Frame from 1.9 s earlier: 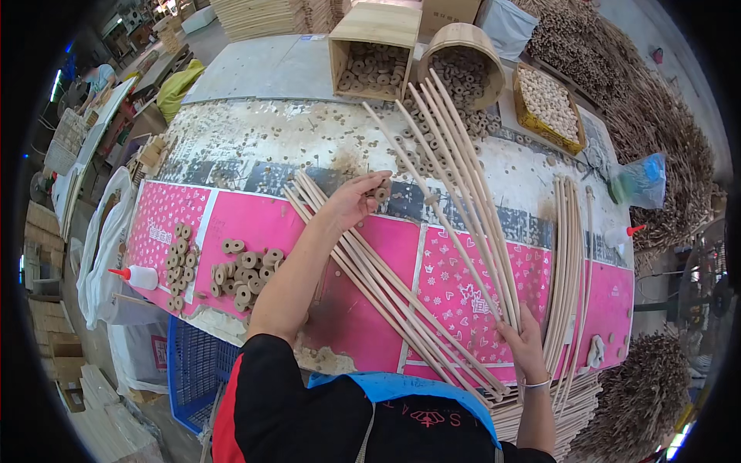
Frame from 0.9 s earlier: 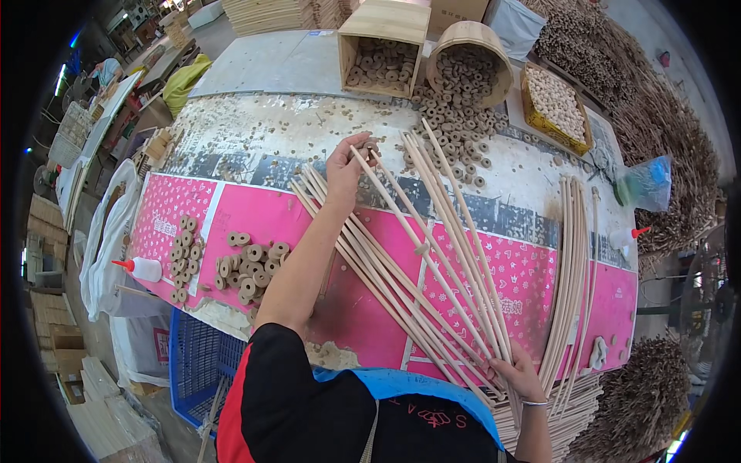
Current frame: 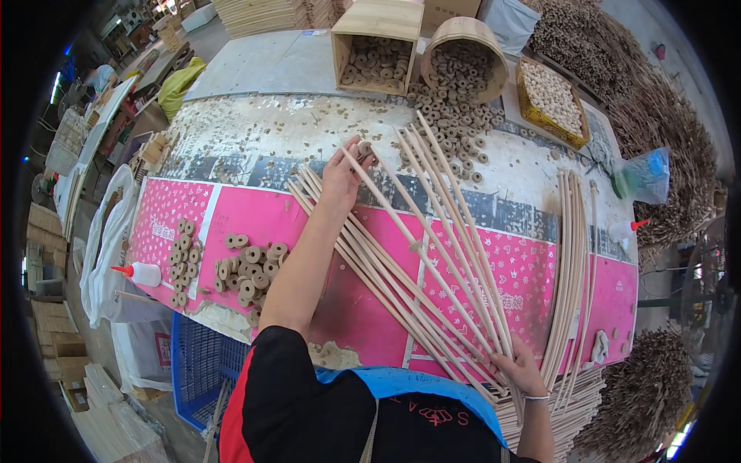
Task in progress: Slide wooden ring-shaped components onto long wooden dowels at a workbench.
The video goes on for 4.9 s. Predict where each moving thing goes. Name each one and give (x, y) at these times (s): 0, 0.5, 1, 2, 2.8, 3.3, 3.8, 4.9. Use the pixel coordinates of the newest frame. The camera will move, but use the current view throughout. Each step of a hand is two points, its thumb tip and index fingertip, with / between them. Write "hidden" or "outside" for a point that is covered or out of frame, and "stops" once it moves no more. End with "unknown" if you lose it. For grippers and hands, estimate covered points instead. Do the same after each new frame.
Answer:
bundle of long wooden dowels: (456, 243) (454, 246) (450, 251) (450, 252) (452, 253) (450, 246) (454, 236) (430, 267)
handful of wooden rings: (364, 149) (358, 158) (368, 152) (362, 155) (375, 162) (383, 164) (414, 198) (360, 146)
left hand: (353, 147)/(357, 140) (351, 146)/(356, 140) (354, 145)/(357, 135) (352, 147)/(354, 139) (363, 151)/(362, 142) (373, 155)/(366, 143) (396, 171)/(401, 165) (363, 139)/(358, 127)
right hand: (493, 356)/(492, 338) (491, 360)/(490, 342) (490, 364)/(488, 347) (490, 365)/(488, 347) (491, 363)/(489, 344) (486, 357)/(484, 339) (484, 337)/(482, 322) (483, 378)/(471, 361)

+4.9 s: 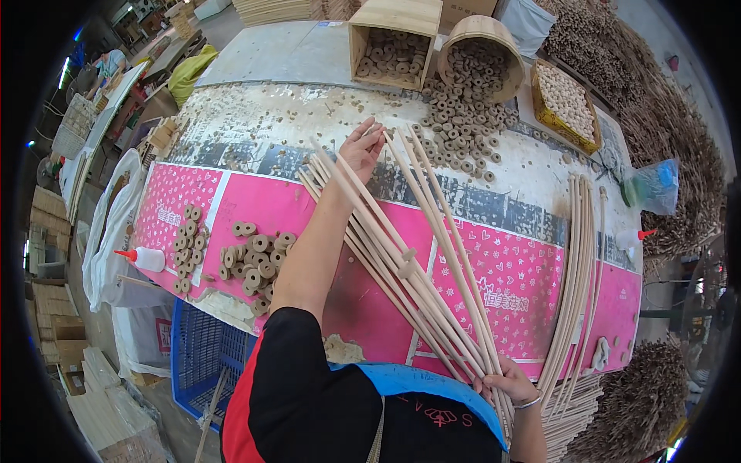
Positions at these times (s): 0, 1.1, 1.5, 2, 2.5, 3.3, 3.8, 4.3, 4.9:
bundle of long wooden dowels: (438, 264) (447, 236) (464, 240) (446, 235) (446, 238) (529, 194) (515, 199) (508, 199) (476, 217)
handful of wooden rings: hidden hidden hidden hidden hidden (427, 148) (414, 146) (392, 96) (398, 90)
left hand: (376, 132)/(371, 120) (430, 188)/(435, 184) (299, 134)/(296, 118) (350, 108)/(343, 93) (363, 115)/(335, 94) (426, 157)/(430, 143) (418, 152)/(420, 143) (389, 79)/(397, 79) (416, 70)/(422, 72)
right hand: (485, 378)/(474, 360) (480, 353)/(472, 339) (492, 346)/(491, 328) (492, 341)/(498, 326) (493, 341)/(502, 324) (529, 312)/(539, 299) (515, 312)/(526, 300) (516, 316)/(525, 304) (508, 340)/(519, 323)

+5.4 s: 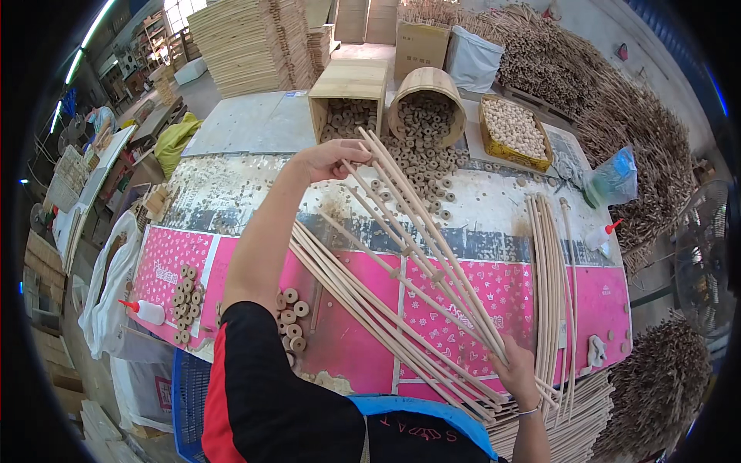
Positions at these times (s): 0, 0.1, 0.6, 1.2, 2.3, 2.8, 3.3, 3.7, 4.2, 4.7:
bundle of long wooden dowels: (438, 255) (441, 255) (440, 251) (444, 249) (432, 255) (424, 231) (418, 219) (416, 240) (413, 222) (410, 218)
handful of wooden rings: (347, 164) (371, 149) (353, 166) (334, 185) (336, 152) (383, 190) hidden hidden hidden hidden
left hand: (370, 149)/(377, 149) (361, 140)/(364, 139) (369, 156)/(377, 148) (342, 170)/(348, 170) (341, 143)/(346, 128) (398, 195)/(362, 133) (364, 231)/(366, 219) (377, 231)/(377, 236) (377, 234)/(388, 205) (381, 228)/(384, 196)
right hand: (491, 357)/(497, 337) (492, 357)/(499, 338) (490, 350)/(495, 333) (491, 343)/(497, 323) (494, 348)/(495, 325) (479, 319)/(484, 297) (469, 290)/(472, 268) (457, 272)/(450, 250) (463, 236)/(445, 223) (419, 333)/(428, 291)

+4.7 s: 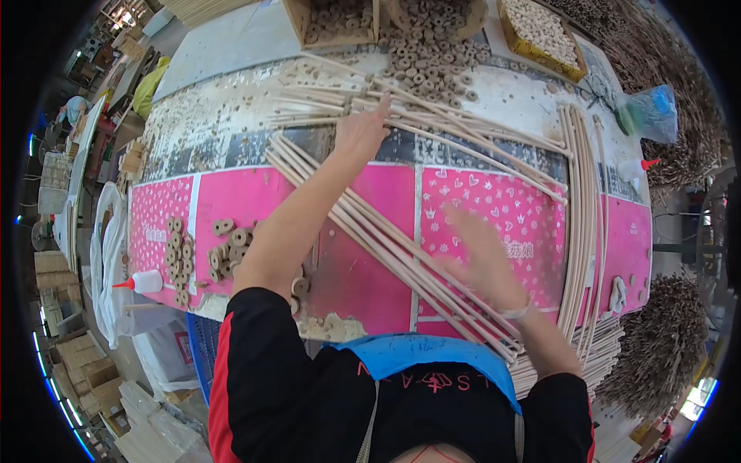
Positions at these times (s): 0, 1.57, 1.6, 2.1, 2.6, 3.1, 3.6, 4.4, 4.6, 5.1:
bundle of long wooden dowels: (382, 241) (408, 207) (408, 208) (409, 204) (412, 204) (422, 203) (441, 182) (514, 158) (521, 160) (513, 161)
left hand: (386, 132)/(387, 95) (286, 123)/(294, 112) (287, 121)/(295, 111) (299, 120)/(302, 108) (304, 117)/(310, 109) (307, 117)/(310, 116) (333, 144)/(336, 139) (423, 90)/(441, 64) (434, 90)/(441, 73) (427, 60)/(428, 56)
right hand: (438, 262)/(449, 211) (464, 326)/(470, 302) (464, 326)/(470, 302) (471, 319)/(480, 297) (476, 312)/(487, 290) (477, 308)/(492, 290) (479, 289)/(493, 282) (528, 272)/(531, 269) (527, 271)/(531, 266) (521, 266)/(524, 261)

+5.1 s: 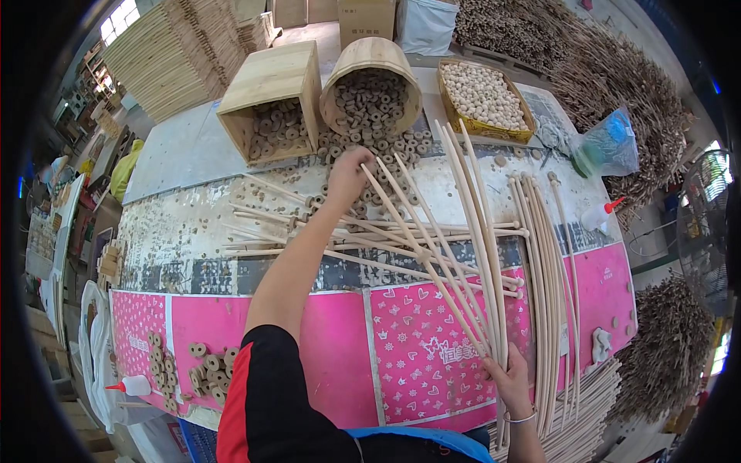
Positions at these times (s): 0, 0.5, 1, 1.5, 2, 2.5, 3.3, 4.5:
bundle of long wooden dowels: (467, 257) (457, 261) (440, 273) (441, 281) (438, 284) (436, 287) (434, 286) (430, 287)
handful of wooden rings: (366, 166) (340, 179) (328, 192) (327, 196) (327, 193) (321, 202) (318, 209) (304, 217)
left hand: (370, 163)/(370, 158) (339, 155)/(344, 154) (324, 169)/(334, 167) (319, 183)/(327, 176) (320, 185)/(325, 173) (318, 191)/(322, 180) (316, 194)/(327, 184) (307, 196)/(316, 201)
right hand: (486, 360)/(489, 353) (486, 365)/(490, 358) (476, 377)/(479, 367) (476, 383)/(480, 373) (474, 387)/(477, 378) (473, 389)/(476, 380) (476, 389)/(479, 380) (469, 389)/(472, 379)

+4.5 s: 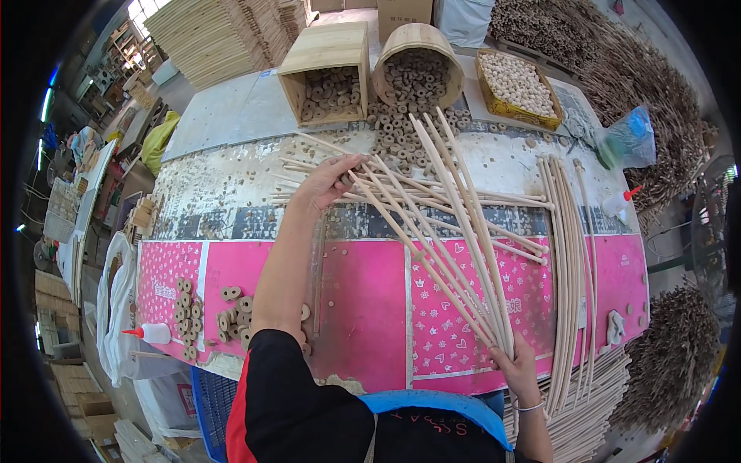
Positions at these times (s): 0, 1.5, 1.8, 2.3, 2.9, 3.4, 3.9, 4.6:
bundle of long wooden dowels: (461, 247) (444, 262) (444, 247) (440, 249) (435, 245) (409, 261) (398, 269) (402, 270)
handful of wooden rings: (351, 174) (339, 178) (340, 193) (339, 199) (278, 197) (307, 177) stops
left hand: (355, 155)/(362, 161) (332, 158)/(358, 155) (337, 165)/(360, 159) (339, 168)/(360, 163) (275, 182)/(281, 170) (302, 164)/(306, 162) (302, 158)/(307, 156) (307, 159)/(309, 164)
right hand: (492, 348)/(495, 340) (475, 364)/(474, 354) (475, 356)/(474, 345) (470, 356)/(469, 345) (470, 337)/(479, 329) (462, 350)/(475, 345) (453, 356)/(466, 352) (461, 350)/(470, 341)

